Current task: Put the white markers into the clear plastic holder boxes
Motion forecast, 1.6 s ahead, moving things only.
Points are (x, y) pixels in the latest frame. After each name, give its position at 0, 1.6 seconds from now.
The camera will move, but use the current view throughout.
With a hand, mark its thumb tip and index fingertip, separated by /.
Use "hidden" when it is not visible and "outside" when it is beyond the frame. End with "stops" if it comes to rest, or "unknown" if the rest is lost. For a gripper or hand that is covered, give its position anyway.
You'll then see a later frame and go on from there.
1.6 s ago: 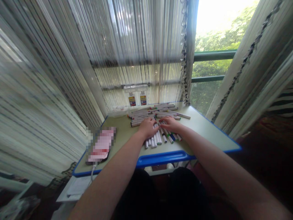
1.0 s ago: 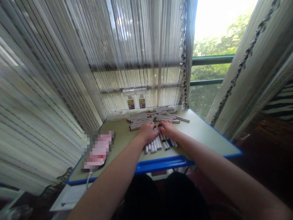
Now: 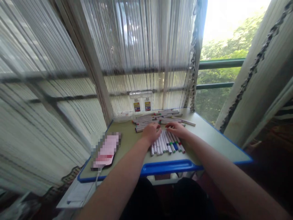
left hand: (160, 129)/(160, 128) (146, 119)/(152, 123)
right hand: (167, 129)/(164, 129) (167, 123)/(165, 124)

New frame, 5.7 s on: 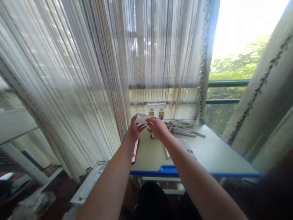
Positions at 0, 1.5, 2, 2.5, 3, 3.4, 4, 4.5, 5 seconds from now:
clear plastic marker box: (142, 119) (171, 139) (169, 141) (166, 133) (165, 130) (167, 133) (169, 135) (174, 136) (172, 135)
white marker with purple band: hidden (175, 129) (168, 131) (167, 125) (186, 125) (188, 124) (193, 143) (197, 145) (194, 145)
right hand: (148, 124)/(144, 122) (184, 123)/(181, 125) (175, 130)/(174, 125) (173, 129)/(173, 127) (190, 129)/(189, 131) (192, 130)/(191, 133) (197, 146)/(199, 148) (197, 142)/(197, 143) (197, 147)/(195, 147)

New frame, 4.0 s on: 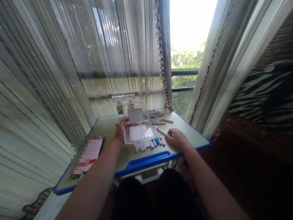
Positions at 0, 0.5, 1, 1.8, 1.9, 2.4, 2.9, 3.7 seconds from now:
clear plastic marker box: (138, 130) (143, 129) (142, 128) (143, 120) (144, 120) (141, 126) (136, 125) (139, 127)
white marker with purple band: (162, 132) (165, 133) (162, 134) (164, 136) (164, 136) (164, 136) (164, 136) (161, 120)
right hand: (166, 134)/(167, 136) (165, 130)/(166, 131) (165, 135)/(164, 135) (155, 120)/(154, 115) (156, 120)/(155, 115) (159, 119)/(156, 120) (160, 130)/(160, 129) (162, 122)/(158, 119)

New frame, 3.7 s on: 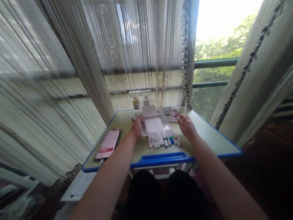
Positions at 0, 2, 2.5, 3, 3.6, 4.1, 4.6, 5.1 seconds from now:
clear plastic marker box: (153, 123) hidden (160, 128) (159, 125) (160, 126) stops
white marker with purple band: (178, 118) (162, 120) (161, 122) (160, 120) (162, 120) stops
right hand: (178, 120)/(174, 116) (172, 121)/(167, 119) (167, 124)/(164, 125) (171, 119)/(170, 119) (171, 120)/(173, 117) (171, 120)/(174, 118) (170, 121)/(171, 117) (170, 121)/(169, 119)

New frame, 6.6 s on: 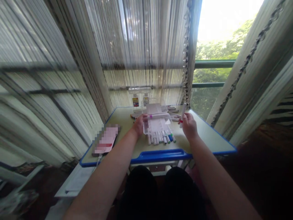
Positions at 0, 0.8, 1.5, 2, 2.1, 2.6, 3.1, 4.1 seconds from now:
white marker with red band: (183, 115) (166, 119) (167, 121) (175, 113) (176, 111) (184, 113) (178, 118) (169, 121)
right hand: (185, 115)/(182, 116) (172, 121)/(167, 119) (168, 122)/(166, 122) unknown

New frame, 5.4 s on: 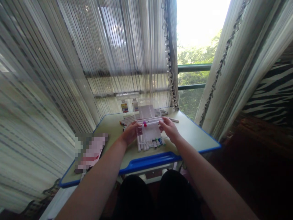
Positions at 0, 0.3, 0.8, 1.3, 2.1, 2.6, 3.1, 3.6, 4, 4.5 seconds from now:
white marker with green band: (161, 140) (161, 140) (161, 140) (161, 140) (161, 140) (162, 136) (162, 127) (159, 118) (155, 123) (152, 126)
right hand: (159, 121)/(159, 119) (160, 120)/(161, 118) (159, 121)/(160, 119) (159, 121)/(159, 120) (159, 121)/(159, 119) (161, 132)/(159, 132) (165, 130)/(164, 129) (164, 122)/(160, 119) (160, 125)/(154, 124) (158, 127)/(152, 126)

